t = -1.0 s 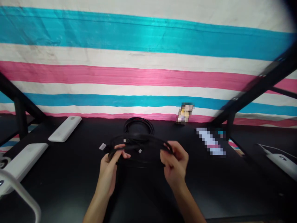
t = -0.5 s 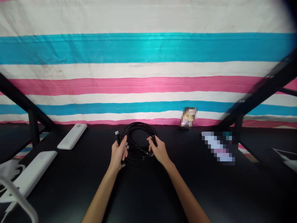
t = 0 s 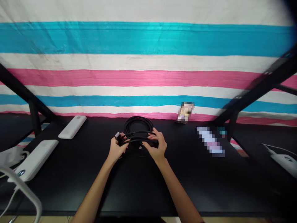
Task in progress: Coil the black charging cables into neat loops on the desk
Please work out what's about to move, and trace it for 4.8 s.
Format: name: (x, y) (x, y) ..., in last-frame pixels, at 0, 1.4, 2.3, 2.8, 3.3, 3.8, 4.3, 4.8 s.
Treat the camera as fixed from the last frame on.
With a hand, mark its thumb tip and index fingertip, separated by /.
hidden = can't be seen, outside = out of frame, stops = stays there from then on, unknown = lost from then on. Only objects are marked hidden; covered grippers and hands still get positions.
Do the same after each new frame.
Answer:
black charging cable: (138, 139) (140, 124) (139, 129) (141, 128) (141, 128) (139, 127) (140, 127) (135, 127)
left hand: (132, 139)/(126, 139) (129, 118)/(125, 118) (125, 130)/(121, 127) (133, 136)/(135, 131) (136, 138)/(138, 131) (142, 142)/(144, 136) (142, 140)/(142, 133) (142, 139)/(142, 133)
right hand: (143, 140)/(151, 129) (150, 130)/(149, 130) (157, 134)/(156, 130) (154, 136)/(152, 132) (157, 135)/(155, 133) (155, 137)/(154, 133) (150, 135)/(155, 127) (147, 136)/(151, 125)

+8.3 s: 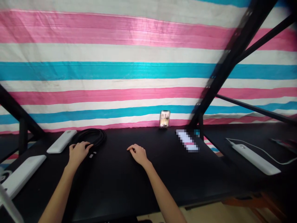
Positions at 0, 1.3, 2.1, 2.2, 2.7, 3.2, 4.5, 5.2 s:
black charging cable: (90, 139) (77, 113) (125, 167) (125, 169) (124, 167) (123, 168) (132, 173) (130, 171)
left hand: (91, 144)/(91, 145) (72, 129)/(76, 128) (112, 160)/(109, 156) (112, 161)/(110, 157) (109, 171)/(105, 162) (104, 171)/(103, 167) (99, 177)/(100, 167) (103, 180)/(104, 170)
right hand: (131, 149)/(127, 151) (132, 145)/(128, 146) (130, 148)/(129, 149) (130, 147)/(130, 152) (131, 146)/(132, 151) (134, 143)/(137, 148) (162, 173)/(166, 179) (145, 167)/(145, 163)

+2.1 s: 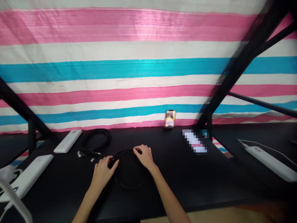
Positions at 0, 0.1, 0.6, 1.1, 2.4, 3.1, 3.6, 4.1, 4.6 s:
black charging cable: (129, 168) (130, 171) (129, 169) (128, 170) (137, 176) (135, 173) (135, 174) (132, 175) (130, 172)
left hand: (117, 161)/(113, 157) (117, 163)/(115, 158) (114, 173)/(110, 163) (109, 173)/(108, 169) (105, 178)/(105, 168) (108, 182)/(109, 172) (109, 170)/(108, 163) (103, 168)/(100, 163) (104, 169)/(101, 165)
right hand: (134, 149)/(134, 150) (135, 148)/(135, 153) (135, 148)/(137, 153) (139, 144)/(142, 149) (169, 177)/(173, 183) (151, 170)/(151, 166) (152, 168)/(149, 168) (158, 164)/(156, 162) (161, 162)/(157, 162)

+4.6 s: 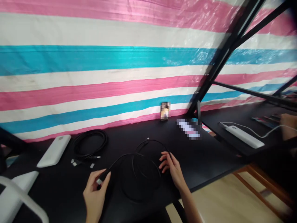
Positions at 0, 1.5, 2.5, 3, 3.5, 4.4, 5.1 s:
black charging cable: (138, 170) (147, 183) (152, 174) (147, 177) (138, 183) (131, 177) (126, 182)
left hand: (109, 174)/(104, 170) (74, 183)/(78, 188) (88, 165)/(91, 163) (49, 172)/(52, 169) (70, 167)/(72, 163) (120, 209)/(103, 215) outside/(15, 173)

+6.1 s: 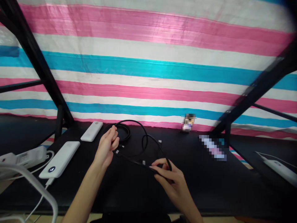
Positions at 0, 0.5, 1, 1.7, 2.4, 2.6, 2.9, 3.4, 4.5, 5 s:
black charging cable: (140, 146) (145, 148) (150, 160) (147, 160) (156, 163) (158, 166) (172, 172) (158, 175) (143, 164) (152, 174)
left hand: (118, 125)/(116, 133) (108, 131)/(109, 133) (131, 150)/(134, 152) (119, 151)/(122, 153) (139, 152)/(138, 169) (141, 154)/(139, 175) (156, 168)/(150, 157) (134, 152)/(142, 154) (133, 162)/(127, 164) (140, 168)/(129, 179)
right hand: (156, 172)/(149, 167) (186, 162)/(185, 151) (167, 177)/(172, 144) (163, 162)/(159, 145) (169, 160)/(170, 150) (171, 167)/(168, 165) (182, 174)/(184, 178) (177, 176)/(174, 181) (159, 168)/(161, 152) (165, 167)/(164, 166)

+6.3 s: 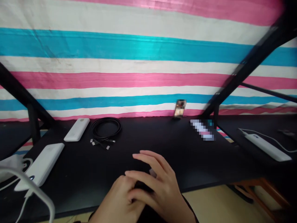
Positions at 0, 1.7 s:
black charging cable: (145, 189) (144, 136)
left hand: (140, 194)/(145, 198) (137, 136)/(130, 132)
right hand: (129, 192)/(131, 174) (151, 130)/(149, 125)

